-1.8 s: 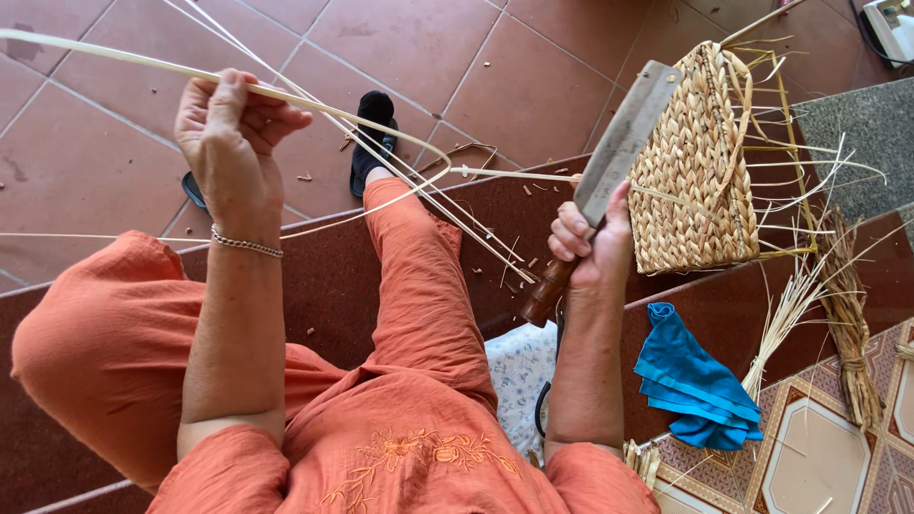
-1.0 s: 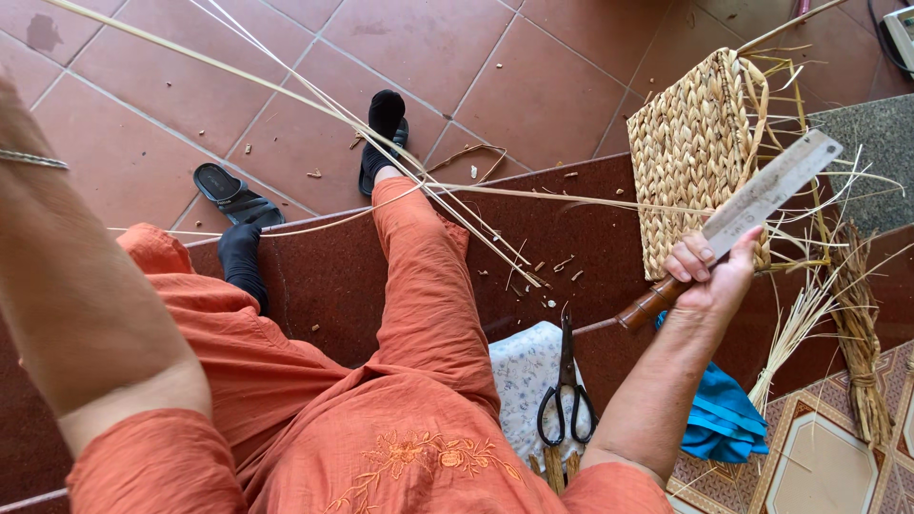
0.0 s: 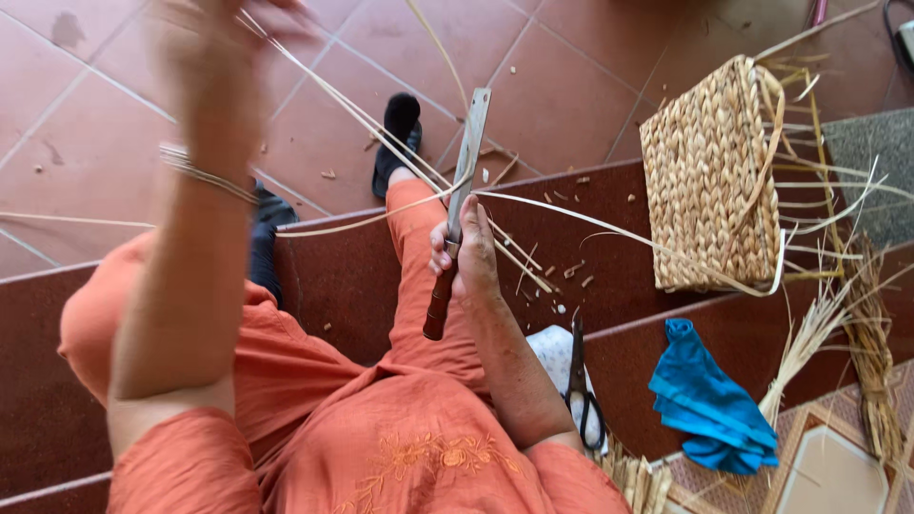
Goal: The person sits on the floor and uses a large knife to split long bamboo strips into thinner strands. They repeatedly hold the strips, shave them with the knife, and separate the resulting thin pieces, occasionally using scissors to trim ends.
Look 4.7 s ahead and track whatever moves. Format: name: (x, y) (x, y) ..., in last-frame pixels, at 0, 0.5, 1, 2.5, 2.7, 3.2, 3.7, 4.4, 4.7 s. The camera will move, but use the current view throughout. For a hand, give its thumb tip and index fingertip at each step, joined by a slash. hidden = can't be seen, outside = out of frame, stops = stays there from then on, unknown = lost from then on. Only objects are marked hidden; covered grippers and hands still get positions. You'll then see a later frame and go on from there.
large knife with wooden handle: (458, 207) (458, 205) (466, 200) (634, 181) (504, 191) (445, 196) (437, 194) (476, 189) (519, 190)
long bamboo strip: (436, 40) outside (234, 7) (216, 45) (172, 22) outside outside (186, 90) (184, 105)
thin bamboo strip: (628, 236) (636, 195) (606, 200) (607, 156) (650, 121) (616, 129) (593, 128) (594, 135) (596, 158)
right hand: (479, 201)/(451, 204) (481, 181)/(450, 193) (493, 175)/(447, 171) (650, 196)/(597, 162) (534, 200)/(485, 181) (461, 177)/(447, 192) (455, 169)/(433, 184) (501, 172)/(460, 176) (542, 180)/(500, 180)

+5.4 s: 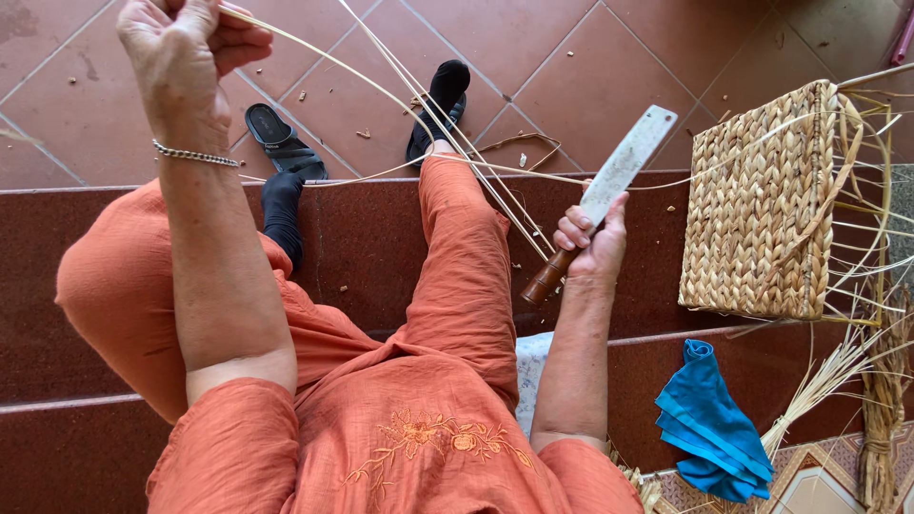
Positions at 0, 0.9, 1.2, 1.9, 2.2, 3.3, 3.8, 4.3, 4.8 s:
large knife with wooden handle: (603, 197) (471, 194) (498, 175) (518, 154) (510, 176) (555, 187) (618, 182) (731, 220) (558, 191)
long bamboo strip: (236, 14) (394, 37) (422, 44) (493, 61) (401, 53) (238, 117) (240, 88) (311, 93) (306, 62)
thin bamboo strip: (671, 183) (661, 104) (653, 100) (657, 96) (647, 101) (667, 129) (663, 171) (662, 172) (656, 125)
left hand: outside/(218, 3) outside unknown
right hand: (632, 195)/(587, 185) (497, 189)/(456, 199) (523, 175)/(480, 172) (544, 164)/(513, 179) (532, 174)/(499, 179) (582, 184)/(539, 186) (646, 190)/(596, 190) (748, 246)/(684, 205) (577, 198)/(547, 203)

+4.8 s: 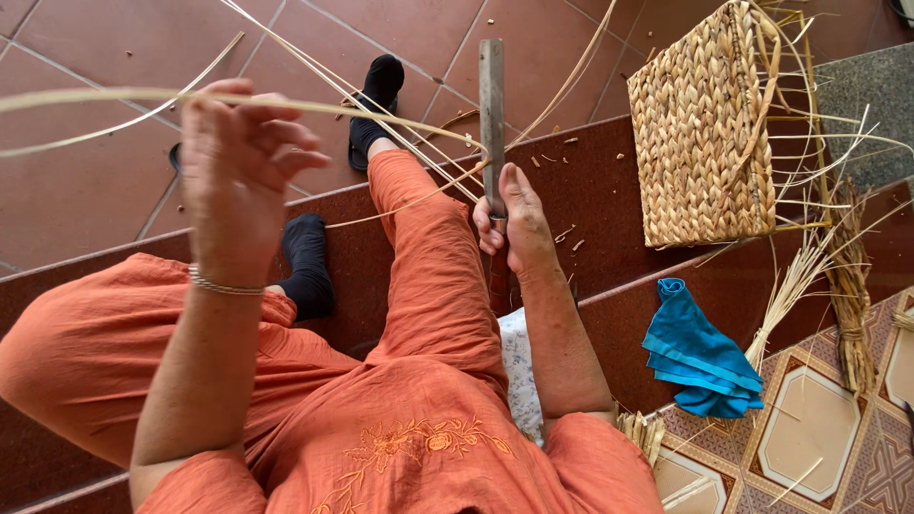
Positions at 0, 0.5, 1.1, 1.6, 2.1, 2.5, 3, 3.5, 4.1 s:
large knife with wooden handle: (494, 164) (498, 169) (525, 178) (552, 179) (549, 167) (423, 192) (392, 193) (418, 163) (482, 176)
long bamboo strip: (186, 94) (254, 56) (179, 145) (171, 132) (155, 114) (131, 110) (233, 99) (242, 68) (463, 66)
thin bamboo strip: (571, 79) (584, 78) (591, 108) (602, 133) (577, 77) (490, 61) (473, 71) (483, 76) (532, 75)
left hand: (236, 115)/(257, 97) (459, 144)/(463, 146) (342, 139)/(354, 148) (259, 115)/(272, 126) (230, 106)/(243, 116) (223, 108)/(235, 118) (386, 146)/(372, 140) (396, 146)/(392, 125) (458, 173)/(467, 174)
right hand: (513, 167)/(488, 179) (518, 173)/(485, 174) (553, 174)/(509, 171) (574, 174)/(535, 171) (567, 174)/(523, 158) (436, 166)/(411, 179) (388, 160)/(381, 178) (429, 143)/(405, 154) (505, 166)/(454, 175)

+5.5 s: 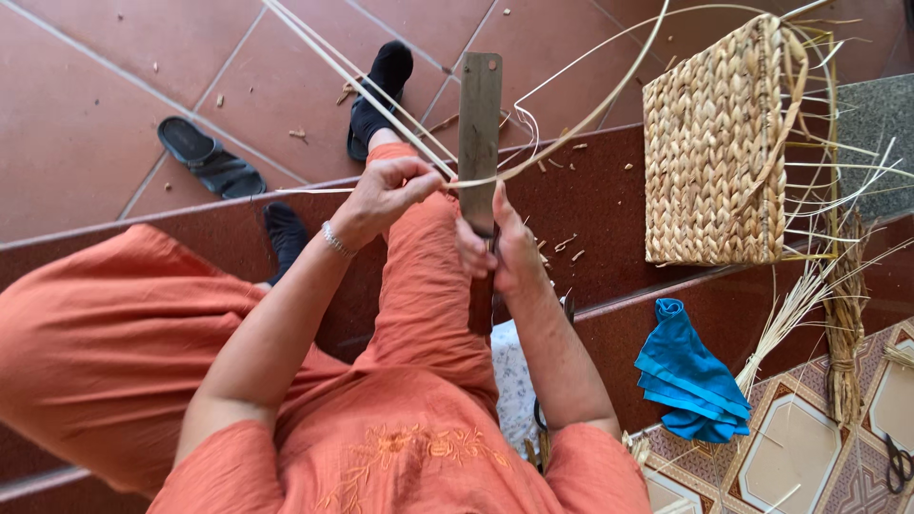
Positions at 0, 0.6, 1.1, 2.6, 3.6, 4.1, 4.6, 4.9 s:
large knife with wooden handle: (478, 186) hidden hidden (556, 133) (566, 142) (477, 181) (489, 317) (569, 300)
long bamboo strip: (628, 79) (223, 109) (311, 347) (425, 335) (371, 348) (377, 152) (109, 118) (91, 202)
thin bamboo strip: (526, 114) (612, 192) (600, 187) (643, 179) (664, 204) (676, 211) (452, 239) (452, 239)
left hand: (446, 181)/(449, 186) (348, 365)/(354, 314) (326, 361)/(316, 299) (333, 174)/(277, 169) (258, 175)/(263, 171) (111, 134)/(107, 126) (75, 258)/(72, 251) (63, 347)/(59, 340)
right hand: (506, 187)/(451, 187) (496, 420)/(378, 374) (511, 415)/(388, 372) (581, 137)/(530, 133) (593, 113)/(544, 114) (497, 173)/(441, 191) (489, 287)/(455, 269) (581, 285)/(558, 283)

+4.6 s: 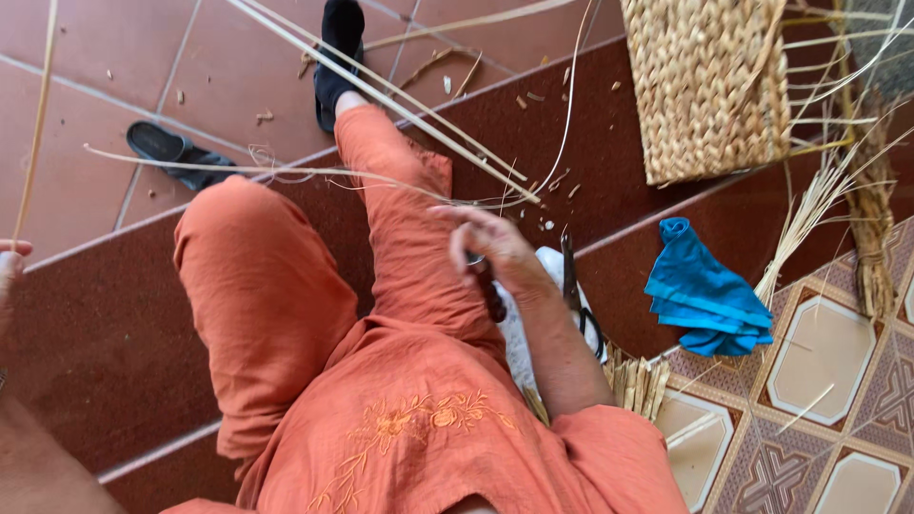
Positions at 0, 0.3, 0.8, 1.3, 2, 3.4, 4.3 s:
large knife with wooden handle: (474, 257) (565, 229) (532, 228) (516, 217) (487, 187) (450, 210) (647, 160)
long bamboo strip: (40, 114) (65, 207) (56, 211) (83, 288) stops
thin bamboo strip: (386, 180) (386, 180) (386, 180) (386, 180) (479, 173) (455, 142) (387, 90)
left hand: (55, 265)/(50, 258) (76, 352)/(71, 347) (77, 330)/(71, 321) (199, 200)/(197, 179) (443, 190)/(440, 189) (416, 171)/(413, 167) (279, 126)/(279, 122)
right hand: (467, 225)/(434, 215) (575, 212)/(552, 214) (535, 204)/(516, 201) (518, 191)/(508, 173) (491, 200)/(485, 164) (460, 204)/(435, 160) (653, 153)/(686, 133)

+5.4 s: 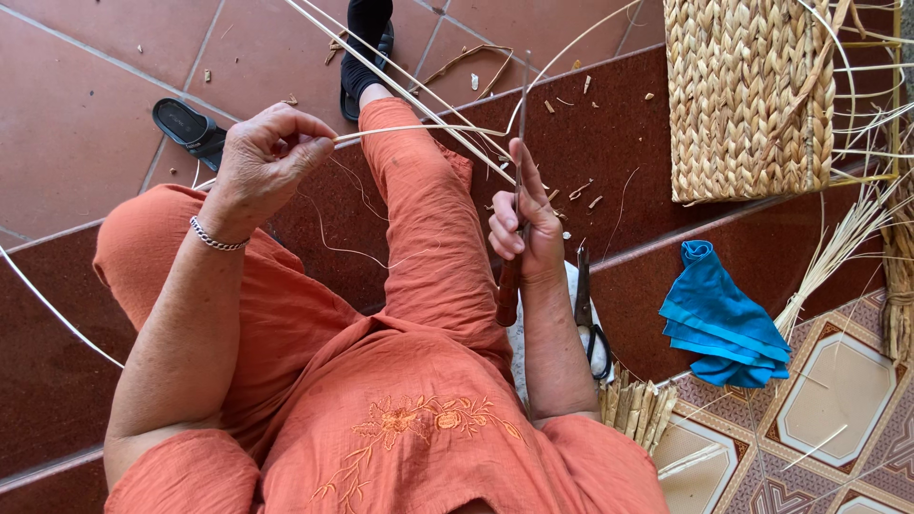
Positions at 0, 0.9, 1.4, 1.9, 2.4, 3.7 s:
large knife with wooden handle: (516, 193) (464, 184) (441, 182) (554, 172) (477, 168) (437, 204)
thin bamboo strip: (457, 128) (459, 139) (459, 150) (431, 127) (431, 141) (396, 239)
left hand: (331, 144)/(332, 139) (338, 152)/(339, 142) (340, 156)/(340, 146) (298, 130)/(297, 128) (218, 162)/(218, 152) (276, 324)/(281, 311)
right hand: (527, 191)/(518, 143) (466, 194)/(482, 137) (447, 197)/(461, 133) (553, 165)/(577, 134) (492, 177)/(451, 135) (448, 226)/(438, 207)

